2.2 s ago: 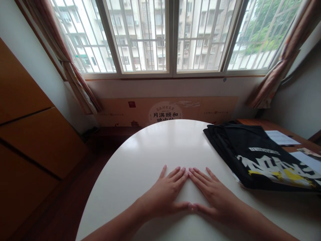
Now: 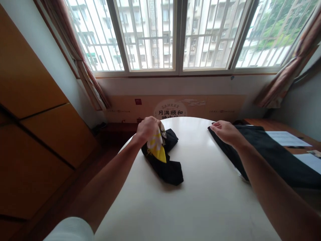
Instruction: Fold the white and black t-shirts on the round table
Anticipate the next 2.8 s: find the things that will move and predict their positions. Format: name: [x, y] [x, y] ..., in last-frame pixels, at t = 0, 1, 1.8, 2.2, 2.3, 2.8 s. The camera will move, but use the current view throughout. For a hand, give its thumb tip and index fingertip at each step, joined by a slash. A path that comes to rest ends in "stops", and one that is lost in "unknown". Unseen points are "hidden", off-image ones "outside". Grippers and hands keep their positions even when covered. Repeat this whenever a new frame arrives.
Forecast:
black t-shirt with yellow and white print: [161, 153] [158, 126] [162, 126] stops
plain black t-shirt: [271, 154] [225, 132] [180, 156] [180, 159] [180, 158] [189, 158]
left hand: [159, 115]/[157, 122] [181, 132]/[178, 129] [182, 140]/[178, 137] [187, 155]/[181, 156] [189, 149]/[182, 151] [186, 131]/[182, 133]
right hand: [212, 127]/[213, 129] [227, 111]/[225, 113] [192, 148]/[200, 152] [192, 149]/[193, 151] [191, 140]/[192, 142] [186, 138]/[182, 134]

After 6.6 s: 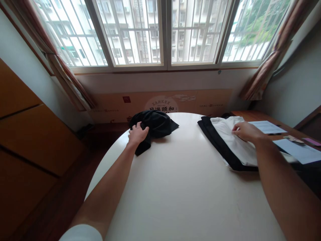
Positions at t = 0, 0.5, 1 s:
plain black t-shirt: [154, 127] [141, 129] [141, 129]
off-white t-shirt: [237, 139] [204, 120] [175, 156]
left hand: [148, 127]/[141, 123] [189, 135]/[186, 132] [179, 124]/[178, 128]
right hand: [232, 132]/[233, 133] [210, 106]/[213, 107] [189, 129]/[189, 135]

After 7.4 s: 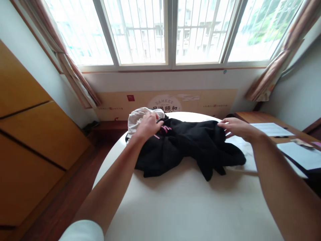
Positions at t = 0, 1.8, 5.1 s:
black t-shirt with pink print: [186, 144] [152, 128] [146, 126]
white t-shirt: [247, 155] hidden [191, 154]
left hand: [162, 123]/[159, 121] [150, 121]/[146, 112] [190, 125]/[187, 126]

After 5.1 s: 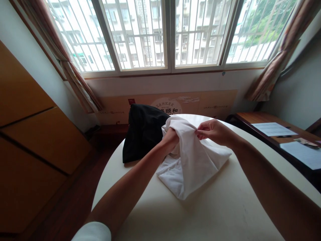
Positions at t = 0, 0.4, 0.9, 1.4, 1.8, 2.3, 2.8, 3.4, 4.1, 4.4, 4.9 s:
white t-shirt: [192, 155] [201, 135] [203, 148] [200, 150] [192, 153] [196, 155] [175, 134] [157, 138] [154, 131] [156, 133] [152, 127]
left hand: [190, 127]/[187, 127] [166, 99]/[158, 110] [184, 132]/[182, 134] [183, 132]/[177, 134] [176, 127]/[178, 128] unknown
right hand: [193, 133]/[198, 136] [221, 110]/[223, 111] [211, 117]/[210, 120] [209, 121]/[209, 122] [198, 144]/[201, 145] [200, 144]/[202, 137] [212, 115]/[208, 118] [185, 138]/[184, 130] [186, 145]/[182, 143] [190, 143]/[186, 141] [201, 161]/[199, 167]

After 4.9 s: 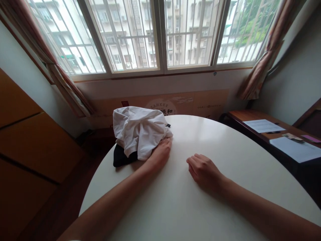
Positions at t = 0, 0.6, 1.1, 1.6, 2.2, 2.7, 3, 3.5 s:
left hand: [167, 148]/[173, 141] [183, 199]/[182, 167] [184, 206]/[181, 166] stops
right hand: [192, 164]/[191, 169] [186, 198]/[178, 167] [185, 204]/[178, 168] stops

